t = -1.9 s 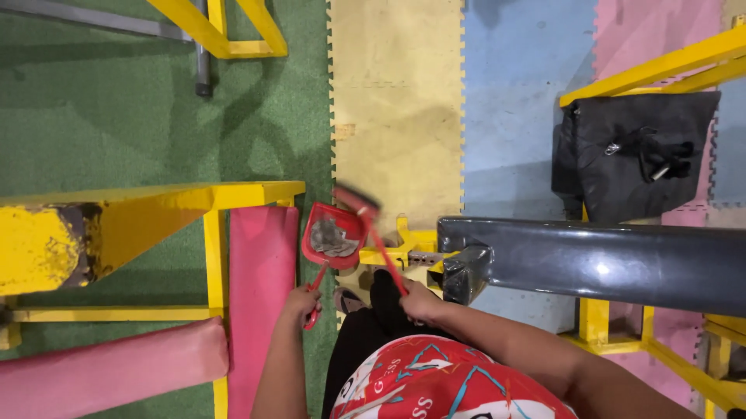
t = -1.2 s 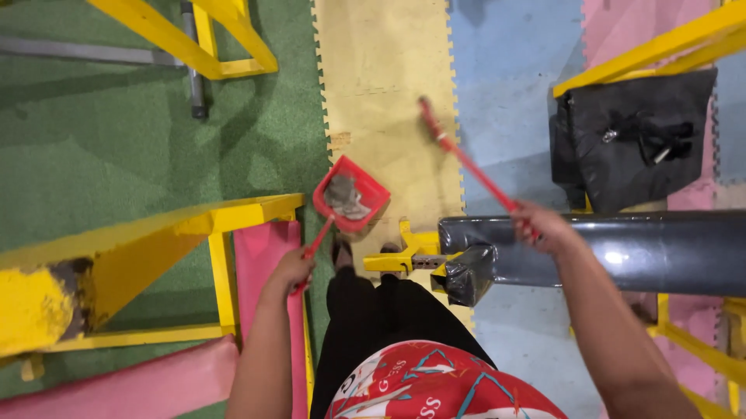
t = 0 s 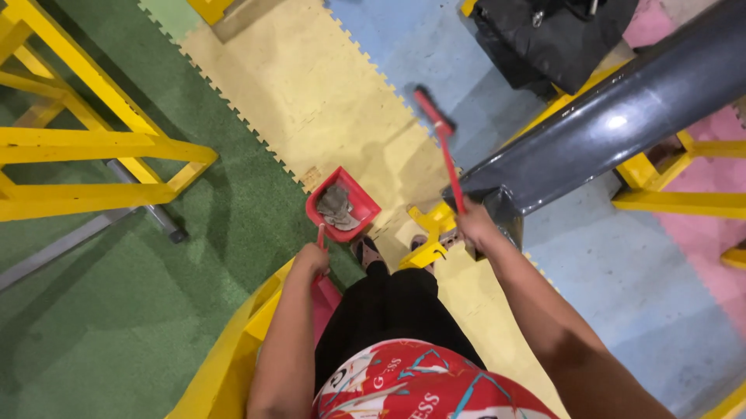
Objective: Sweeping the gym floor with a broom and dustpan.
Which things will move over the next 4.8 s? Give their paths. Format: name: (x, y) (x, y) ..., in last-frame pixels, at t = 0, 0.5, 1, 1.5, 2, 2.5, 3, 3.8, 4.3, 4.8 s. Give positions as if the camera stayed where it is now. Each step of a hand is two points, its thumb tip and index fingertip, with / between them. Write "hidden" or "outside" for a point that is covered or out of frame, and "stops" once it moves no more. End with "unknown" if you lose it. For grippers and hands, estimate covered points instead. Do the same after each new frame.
red long-handled dustpan: (342, 207) (339, 209) (341, 208) (336, 208) (317, 174) (317, 146) (313, 137) (321, 147) (310, 188) (308, 202)
red broom with black bristles: (444, 142) (372, 233) (440, 156) (376, 209) (407, 91) (400, 82) (351, 56) (340, 122) (254, 23) (322, 166)
left hand: (324, 262)/(323, 262) (326, 258)/(322, 264) (326, 254)/(321, 260) (314, 247)/(313, 248) (306, 232)/(306, 227) (317, 209)/(314, 200) (326, 192)/(323, 191) (341, 204)/(337, 202) (357, 233)/(350, 234) (349, 234)/(347, 234)
right hand: (456, 216)/(456, 196) (407, 306)/(405, 278) (441, 232)/(441, 213) (423, 279)/(422, 252) (440, 143)/(438, 146) (423, 145)/(424, 144) (437, 76)/(423, 71) (419, 116)/(406, 118) (307, 53)/(306, 52) (401, 159)/(387, 157)

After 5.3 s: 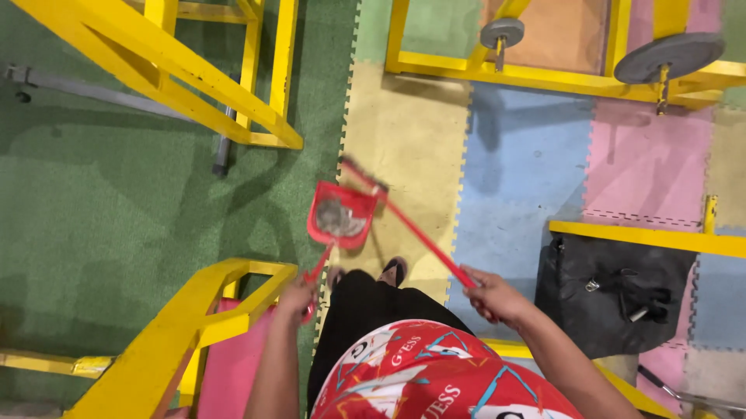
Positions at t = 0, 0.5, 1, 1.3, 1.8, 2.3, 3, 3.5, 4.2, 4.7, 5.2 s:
red long-handled dustpan: (340, 218) (349, 145) (337, 122) (331, 111) (335, 115) (335, 109) (364, 68) (375, 44) (368, 41) (365, 44) (436, 70)
red broom with black bristles: (397, 212) (509, 162) (471, 162) (353, 134) (484, 122) (385, 127) (531, 83) (456, 95) (494, 52) (406, 42) (489, 142)
left hand: (316, 282)/(314, 274) (302, 179)/(303, 170) (295, 140)/(297, 141) (292, 130)/(290, 132) (286, 135)/(292, 134) (290, 136)/(291, 136) (298, 85)/(301, 77) (325, 45)/(328, 48) (329, 51)/(328, 55) (321, 45)/(325, 42) (378, 36)/(379, 42)
right hand: (466, 295)/(460, 269) (544, 219)/(543, 216) (452, 199)/(452, 202) (358, 184)/(365, 177) (484, 173)/(488, 170) (371, 188)/(378, 180) (537, 132)/(540, 130) (428, 151)/(435, 148) (476, 105)/(479, 109) (403, 88)/(406, 90) (438, 186)/(443, 190)

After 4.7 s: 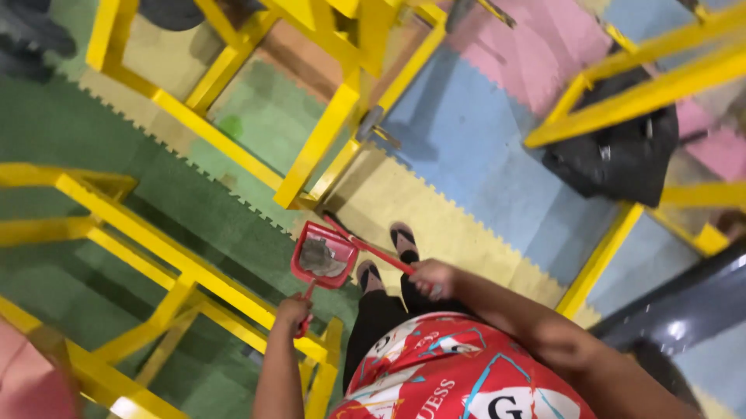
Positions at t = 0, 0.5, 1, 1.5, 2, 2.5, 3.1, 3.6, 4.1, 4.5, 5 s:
red long-handled dustpan: (323, 257) (390, 217) (498, 179) (549, 171) (543, 173) (538, 167) (550, 109) (529, 104) (515, 86) (501, 83) (503, 84)
red broom with black bristles: (366, 247) (495, 228) (619, 267) (563, 209) (662, 240) (558, 197) (640, 208) (556, 126) (614, 53) (575, 68) (568, 69)
left hand: (310, 304)/(303, 292) (339, 259)/(340, 256) (449, 193)/(449, 181) (517, 177)/(518, 173) (507, 178)/(504, 174) (502, 168)/(498, 171) (512, 104)/(511, 107) (493, 99)/(488, 101) (471, 101)/(465, 104) (478, 106)/(473, 106) (481, 123)/(473, 125)
right hand: (412, 280)/(408, 270) (520, 308)/(517, 296) (607, 298)/(614, 303) (550, 265)/(547, 257) (638, 286)/(634, 283) (542, 253)/(539, 247) (605, 232)/(608, 233) (532, 171)/(533, 168) (595, 120)/(597, 106) (547, 125)/(543, 125) (617, 140)/(603, 128)

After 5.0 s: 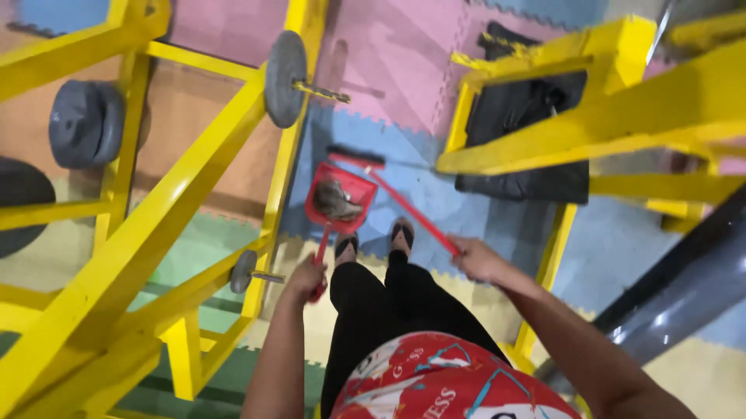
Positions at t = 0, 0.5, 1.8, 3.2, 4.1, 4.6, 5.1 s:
red long-handled dustpan: (339, 200) (341, 258) (318, 321) (289, 252) (291, 248) (295, 243) (316, 151)
red broom with black bristles: (385, 186) (406, 123) (355, 278) (323, 171) (350, 160) (323, 233) (383, 60)
left hand: (327, 262)/(324, 257) (339, 354)/(323, 338) (327, 373)/(314, 355) (293, 319)/(283, 308) (294, 310)/(283, 297) (289, 308)/(279, 292) (310, 224)/(299, 209)
right hand: (453, 260)/(443, 238) (435, 181)/(435, 180) (397, 322)/(398, 314) (394, 232)/(387, 214) (379, 224)/(381, 219) (387, 282)/(381, 257) (402, 143)/(400, 135)

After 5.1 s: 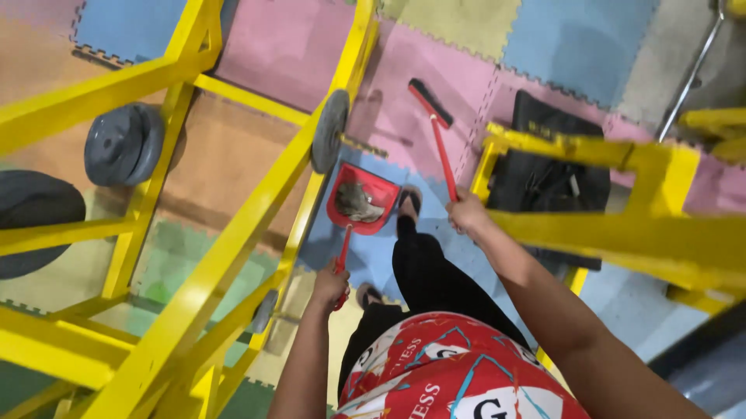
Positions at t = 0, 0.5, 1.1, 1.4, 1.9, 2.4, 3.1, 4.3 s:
red long-handled dustpan: (360, 201) (375, 133) (376, 125) (375, 126) (381, 134) (379, 138) (388, 136) (453, 28)
red broom with black bristles: (437, 129) (444, 3) (415, 123) (455, 24) (443, 102) (439, 130) (414, 142) outside
left hand: (348, 272)/(337, 254) (371, 199)/(365, 192) (384, 179)/(380, 177) (380, 188)/(366, 177) (369, 188)/(365, 177) (353, 190)/(356, 179) (372, 178)/(374, 174) (416, 69)/(406, 59)
right hand: (448, 207)/(445, 197) (463, 61)/(456, 58) (467, 165)/(453, 154) (498, 84)/(491, 77) (458, 188)/(455, 185) (462, 223)/(467, 200) (415, 232)/(426, 214) (588, 23)/(589, 16)

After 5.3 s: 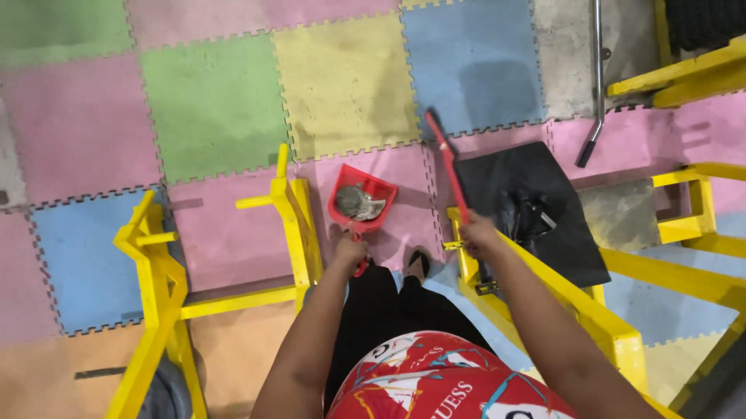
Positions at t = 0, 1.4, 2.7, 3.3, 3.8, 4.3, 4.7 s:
red long-handled dustpan: (361, 201) (341, 151) (330, 169) (318, 155) (218, 41) (147, 71) (150, 127)
red broom with black bristles: (446, 156) (368, 10) (294, 48) (344, 114) outside outside (206, 11)
left hand: (366, 248)/(365, 237) (360, 207)/(343, 200) (369, 221)/(352, 220) (355, 208)/(336, 207) (262, 146)/(247, 147) (161, 163)/(151, 154) (157, 183)/(155, 174)
right hand: (460, 230)/(458, 215) (416, 44)/(416, 46) (350, 81)/(342, 76) (452, 110)/(427, 98) (324, 6)/(314, 0) outside (258, 52)/(260, 56)

